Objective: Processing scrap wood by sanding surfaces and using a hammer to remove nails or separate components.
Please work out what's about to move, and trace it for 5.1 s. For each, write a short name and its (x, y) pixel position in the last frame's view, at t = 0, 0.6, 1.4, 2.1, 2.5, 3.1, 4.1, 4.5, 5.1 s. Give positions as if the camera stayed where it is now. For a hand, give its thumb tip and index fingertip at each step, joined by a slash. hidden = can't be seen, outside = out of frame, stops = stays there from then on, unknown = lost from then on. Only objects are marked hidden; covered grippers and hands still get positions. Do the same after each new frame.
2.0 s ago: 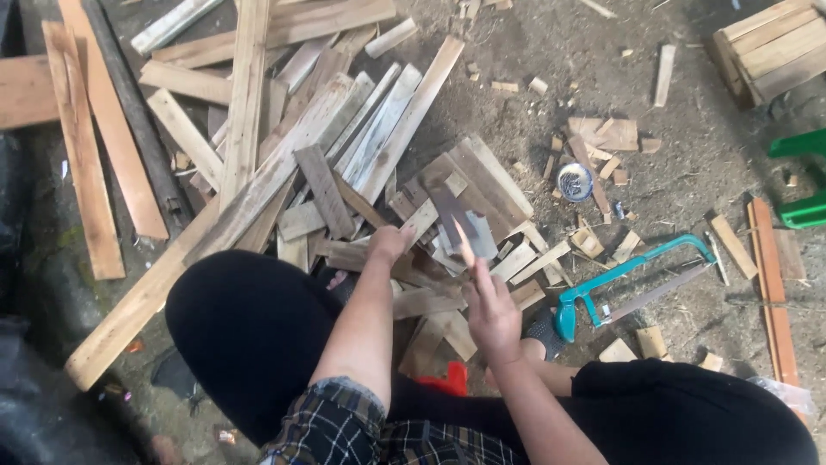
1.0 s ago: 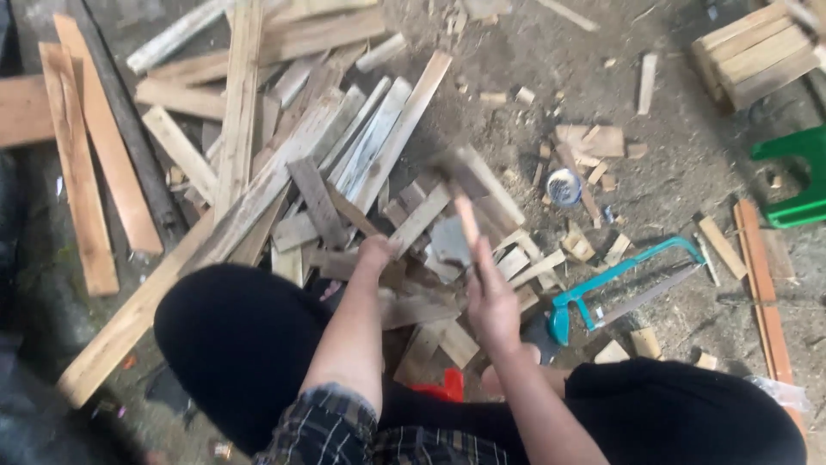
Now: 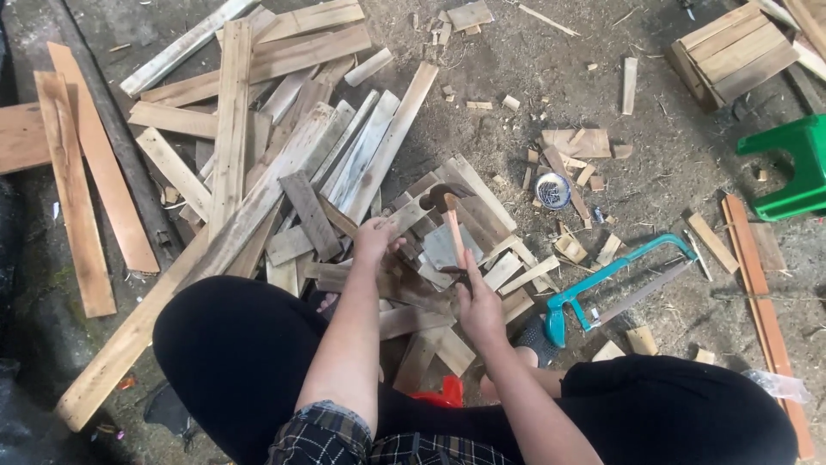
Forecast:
claw hammer with black grip: (462, 261) (466, 257) (514, 270) (672, 312) (730, 220) (636, 180) (480, 255) (466, 258) (468, 258)
short pale wooden slat: (403, 218) (408, 213) (413, 190) (459, 207) (485, 182) (488, 148) hidden hidden hidden
left hand: (394, 223)/(386, 220) (393, 216)/(390, 206) (393, 183)/(392, 176) (480, 122)/(501, 107) (517, 120)/(538, 124) (513, 93)/(505, 95) (447, 104)/(451, 107) (438, 114)/(440, 121) (436, 117)/(436, 122)
right hand: (457, 290)/(469, 250) (458, 287)/(472, 251) (509, 284)/(497, 255) outside/(748, 264) outside (668, 170)/(664, 186) (423, 316)/(444, 314) (409, 316)/(421, 312) (420, 337)/(419, 316)

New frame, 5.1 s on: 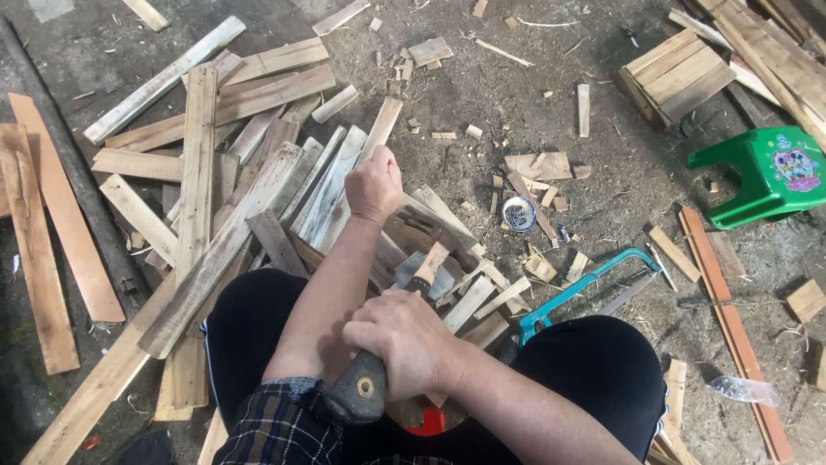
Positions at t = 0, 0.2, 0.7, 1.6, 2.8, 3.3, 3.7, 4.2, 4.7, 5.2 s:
claw hammer with black grip: (410, 294) (412, 293) (415, 300) (413, 307) (417, 319) (449, 390) (592, 314) (623, 337) (616, 336) (623, 328)
short pale wooden slat: hidden hidden hidden hidden hidden (366, 166) (389, 203) (393, 233) (398, 213) (308, 165)
left hand: (389, 161)/(389, 166) (390, 162)/(390, 166) (415, 174)/(417, 163) (377, 176)/(380, 167) (389, 186)/(395, 183) (312, 111)/(314, 110) (362, 143)/(357, 148) (367, 215)/(368, 216) (375, 182)/(372, 187) (317, 171)/(299, 169)
right hand: (368, 374)/(363, 354) (365, 372)/(364, 357) (348, 357)/(368, 352) (347, 371)/(362, 366) (358, 384)/(348, 375) (441, 436)/(432, 404) (640, 331)/(648, 340) (707, 310)/(693, 335) (752, 330)/(696, 337) (711, 308)/(683, 320)

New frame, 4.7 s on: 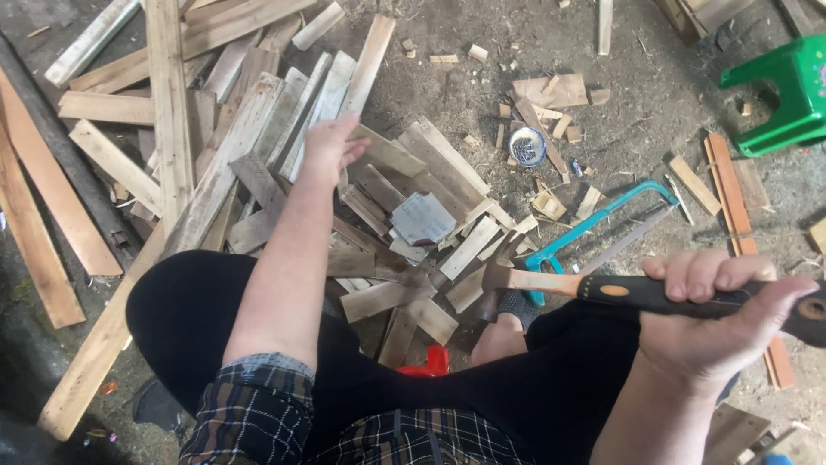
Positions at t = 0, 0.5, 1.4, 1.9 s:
claw hammer with black grip: (632, 292) (641, 282) (448, 299) (401, 308)
short pale wooden slat: (383, 151) (273, 96) (340, 181) (340, 181)
left hand: (354, 114)/(352, 121) (285, 104)/(263, 102) (433, 328)/(452, 262) (363, 340)/(396, 311)
right hand: (809, 289)/(731, 293) (756, 260)/(714, 271) (444, 306)/(460, 278) (614, 204)/(627, 186)

